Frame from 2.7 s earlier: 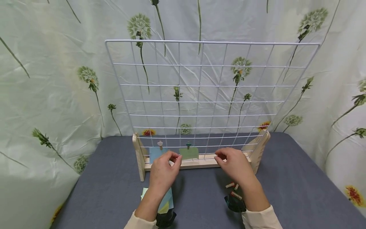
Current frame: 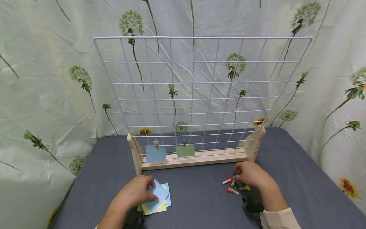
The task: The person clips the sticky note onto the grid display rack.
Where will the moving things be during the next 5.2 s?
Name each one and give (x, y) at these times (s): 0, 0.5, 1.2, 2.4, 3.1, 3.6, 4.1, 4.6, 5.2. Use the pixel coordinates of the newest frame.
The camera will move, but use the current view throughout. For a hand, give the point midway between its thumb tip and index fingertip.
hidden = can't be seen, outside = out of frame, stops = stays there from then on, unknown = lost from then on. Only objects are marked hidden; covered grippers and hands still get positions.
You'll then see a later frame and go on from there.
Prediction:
blue sticky note: (158, 195) (158, 195) (155, 194) (156, 194) (156, 195) (156, 193) (155, 191) (155, 188) (155, 185)
left hand: (153, 196) (150, 199) (149, 198) (150, 195) (150, 193) (150, 189) (151, 185) (150, 182) (151, 178)

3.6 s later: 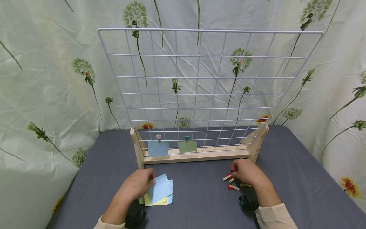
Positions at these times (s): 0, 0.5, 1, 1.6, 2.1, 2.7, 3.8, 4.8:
blue sticky note: (159, 188) (159, 186) (159, 183) (159, 180) (160, 176) (168, 171) (185, 159) (196, 158)
wooden clip with red decoration: hidden hidden hidden hidden hidden (234, 160) (231, 153) (228, 148)
left hand: (152, 183) (153, 180) (152, 177) (153, 173) (155, 170) (161, 164) (178, 154) (189, 153)
right hand: (232, 176) (232, 175) (232, 175) (232, 174) (232, 169) (231, 164) (229, 154) (228, 149)

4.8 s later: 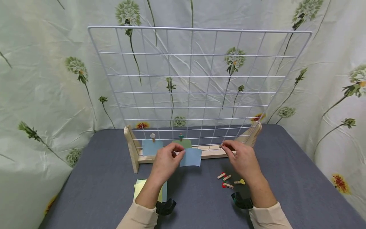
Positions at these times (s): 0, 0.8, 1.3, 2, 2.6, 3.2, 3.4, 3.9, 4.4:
blue sticky note: (190, 157) (198, 154) (199, 152) (203, 149) (204, 148) (205, 146) stops
wooden clip with red decoration: (221, 146) (220, 142) (218, 140) (214, 139) (214, 139) (210, 138) (209, 138) stops
left hand: (183, 152) (191, 150) (192, 148) (196, 145) (198, 144) stops
right hand: (221, 147) (220, 144) (219, 143) (216, 141) (214, 141) (210, 140) (209, 140) stops

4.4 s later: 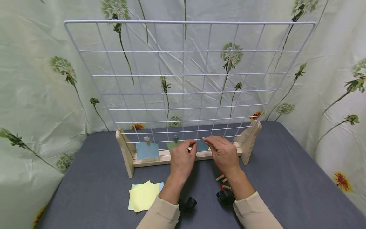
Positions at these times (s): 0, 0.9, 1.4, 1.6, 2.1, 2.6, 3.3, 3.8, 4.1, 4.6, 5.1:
left hand: (195, 143) (194, 144) (196, 148) (196, 150) (201, 161) (194, 173) (174, 186) (157, 191) (147, 196) (140, 196) (139, 196)
right hand: (203, 141) (207, 140) (210, 143) (210, 145) (215, 154) (219, 161) (220, 166) (222, 169) (223, 172) (226, 176) (226, 180)

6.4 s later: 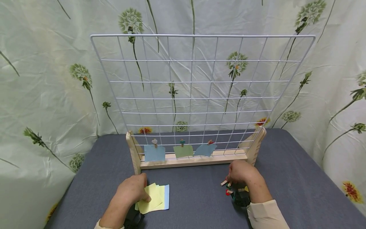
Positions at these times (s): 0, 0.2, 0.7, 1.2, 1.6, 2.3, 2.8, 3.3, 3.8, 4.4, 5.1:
yellow sticky note: (152, 198) (152, 198) (150, 199) (148, 200) (146, 200) (146, 200) (148, 198) (151, 196) (153, 197) (156, 194) (164, 191)
wooden clip with green decoration: (229, 184) (230, 185) (232, 182) (229, 178) (228, 178) (227, 177) (226, 176) (228, 174) (229, 170) (232, 167) (236, 159)
left hand: (146, 196) (146, 196) (143, 192) (143, 191) (143, 189) (145, 187) (148, 184) (148, 183) (151, 184) (155, 182) (159, 179)
right hand: (228, 181) (231, 180) (229, 178) (230, 183) (233, 185) (231, 180) (228, 179) (228, 173) (228, 169) (231, 166) (234, 157)

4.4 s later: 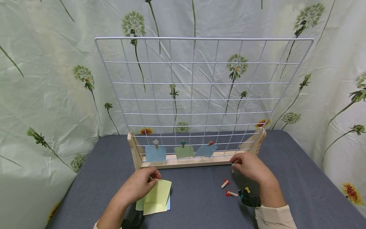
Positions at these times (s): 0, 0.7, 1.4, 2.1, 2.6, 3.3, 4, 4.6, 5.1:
yellow sticky note: (158, 192) (165, 189) (177, 186) (183, 182) (192, 175) (206, 174) (216, 167) (221, 159) (226, 157)
wooden clip with green decoration: (233, 168) (236, 160) (237, 154) (235, 153) (235, 151) (236, 148) stops
left hand: (156, 182) (160, 180) (169, 176) (176, 173) (184, 169) (197, 165) (207, 160) (214, 154) (219, 152)
right hand: (231, 166) (235, 158) (237, 153) (236, 154) (236, 151) (237, 147) stops

